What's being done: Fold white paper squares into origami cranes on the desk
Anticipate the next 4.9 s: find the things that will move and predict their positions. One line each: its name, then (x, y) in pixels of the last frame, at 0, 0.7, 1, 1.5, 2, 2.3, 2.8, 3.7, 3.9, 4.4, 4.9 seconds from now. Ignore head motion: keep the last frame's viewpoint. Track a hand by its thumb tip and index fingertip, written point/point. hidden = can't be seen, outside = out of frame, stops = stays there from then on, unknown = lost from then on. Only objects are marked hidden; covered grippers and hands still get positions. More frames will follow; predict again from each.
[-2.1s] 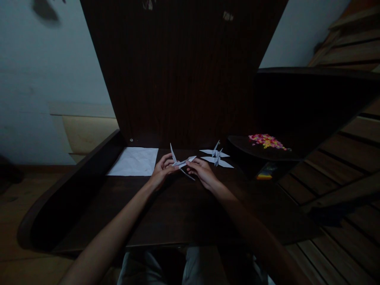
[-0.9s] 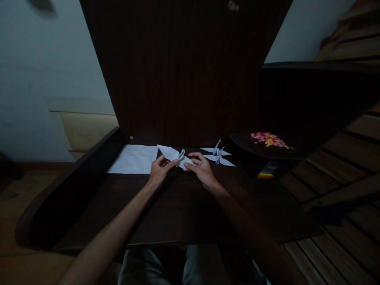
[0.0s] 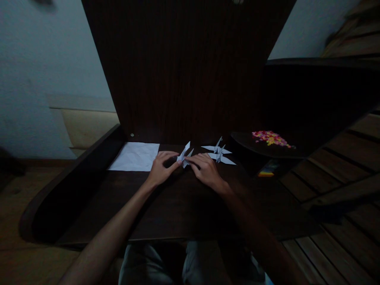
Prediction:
white origami crane paper: (185, 157) (184, 163) (182, 162) (181, 162) (178, 159) (180, 159) (182, 158) (181, 157) (181, 157) (182, 156) (177, 153)
left hand: (180, 162)/(181, 156) (180, 163)/(182, 163) (178, 160)/(179, 160) (179, 160)/(177, 158) (180, 163)/(173, 157) (180, 164)/(173, 160) (179, 164)/(173, 155) (175, 162)/(178, 156) (174, 160)/(173, 150) (176, 161)/(174, 151) (175, 161)/(172, 148)
right hand: (189, 164)/(182, 160) (188, 168)/(181, 166) (190, 165)/(186, 161) (196, 158)/(191, 156) (189, 163)/(192, 151) (192, 159)/(194, 151) (197, 150)/(200, 148) (186, 161)/(180, 153) (186, 161)/(180, 154) (187, 158)/(186, 154) (188, 163)/(184, 157)

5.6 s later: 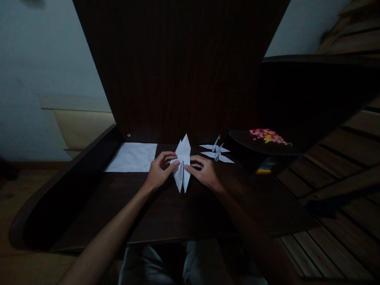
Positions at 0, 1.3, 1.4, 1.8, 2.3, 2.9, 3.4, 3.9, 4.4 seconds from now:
white origami crane paper: (182, 163) (183, 153) (183, 154) (183, 156) (180, 159) (184, 156) (177, 165) (178, 158) (179, 154)
left hand: (177, 163)/(175, 156) (176, 160)/(171, 153) (177, 162)/(171, 154) (178, 163)/(173, 157) (178, 162)/(173, 155) (170, 156)/(171, 156) (170, 164)/(172, 161) (162, 153)/(166, 156) (171, 157)/(166, 152)
right hand: (186, 167)/(185, 162) (192, 159)/(189, 158) (191, 158)/(189, 156) (187, 161)/(188, 159) (191, 161)/(186, 161) (200, 150)/(198, 153) (208, 146)/(207, 150) (189, 164)/(188, 152) (188, 165)/(180, 165)

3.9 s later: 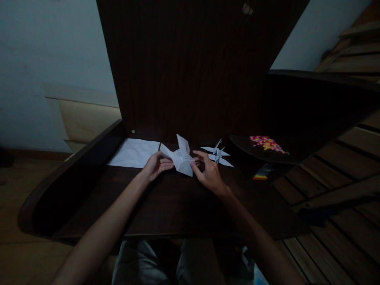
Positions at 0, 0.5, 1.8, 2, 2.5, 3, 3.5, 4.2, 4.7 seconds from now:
white origami crane paper: (181, 158) (182, 153) (181, 147) (182, 148) (156, 154) (147, 154) (140, 154) (136, 152) (140, 153)
left hand: (166, 151)/(169, 155) (175, 156)/(170, 151) (175, 161)/(173, 165) (172, 159)/(168, 164) (137, 144)/(137, 146) unknown
right hand: (192, 164)/(192, 152) (191, 164)/(183, 164) (185, 157)/(192, 156) (195, 152)/(196, 157) (195, 160)/(193, 163) (198, 169)/(198, 171) (216, 159)/(214, 156) (219, 159)/(216, 156) (203, 161)/(199, 160)

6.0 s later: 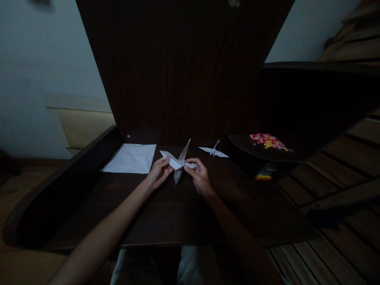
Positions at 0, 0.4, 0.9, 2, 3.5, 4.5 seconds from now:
white origami crane paper: (179, 163) (179, 167) (182, 174) (189, 176) (189, 165) (187, 164)
left hand: (172, 157)/(171, 159) (175, 163)/(176, 161) (174, 158)/(175, 159) (187, 185)/(186, 179) (179, 173)/(180, 163) (177, 166)/(174, 159)
right hand: (185, 168)/(187, 163) (189, 169)/(191, 161) (187, 166)/(196, 155) (187, 168)/(195, 156) (187, 167)/(188, 163) (191, 166)/(190, 162)

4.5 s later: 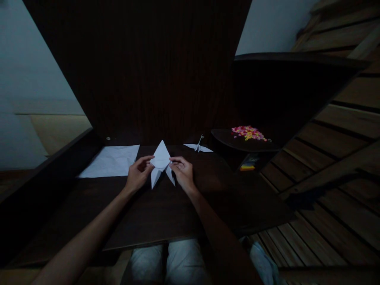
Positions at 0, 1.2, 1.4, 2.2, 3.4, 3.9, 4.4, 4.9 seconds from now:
white origami crane paper: (161, 162) (153, 155) (159, 160) (158, 164) (162, 161) (168, 162) (163, 156) (166, 155)
left hand: (156, 165)/(154, 158) (136, 153)/(144, 142) (135, 152)/(147, 149) (156, 166)/(157, 164) (157, 167)/(159, 164) (159, 174)/(158, 161) (147, 162)/(150, 162) (149, 162)/(150, 167)
right hand: (170, 164)/(170, 161) (169, 165)/(161, 164) (167, 171)/(159, 172) (165, 174)/(161, 177) (171, 164)/(169, 159) (176, 157)/(176, 158) (177, 156)/(178, 157) (181, 154)/(181, 154)

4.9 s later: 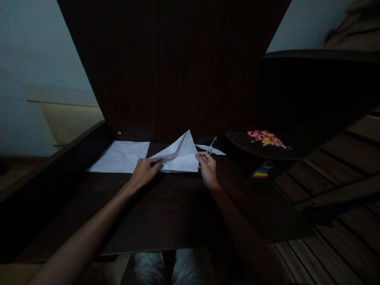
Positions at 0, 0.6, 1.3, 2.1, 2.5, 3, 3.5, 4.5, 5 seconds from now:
white origami crane paper: (180, 155) (167, 150) (174, 157) (176, 159) (167, 161) (176, 159) (179, 158) (177, 155) (125, 130)
left hand: (162, 161)/(162, 166) (159, 160)/(158, 166) (169, 164)/(166, 170) (165, 159)/(161, 165) (165, 162)/(161, 164) (172, 167)/(166, 169) (174, 167)/(168, 170) (155, 153)/(155, 153) (98, 125)/(100, 126)
right hand: (196, 155)/(196, 156) (186, 160)/(186, 166) (182, 165)/(183, 171) (191, 163)/(189, 164) (179, 172)/(175, 171) (180, 166)/(186, 160) (187, 162)/(194, 157) (196, 155)/(191, 156) (187, 161)/(184, 165)

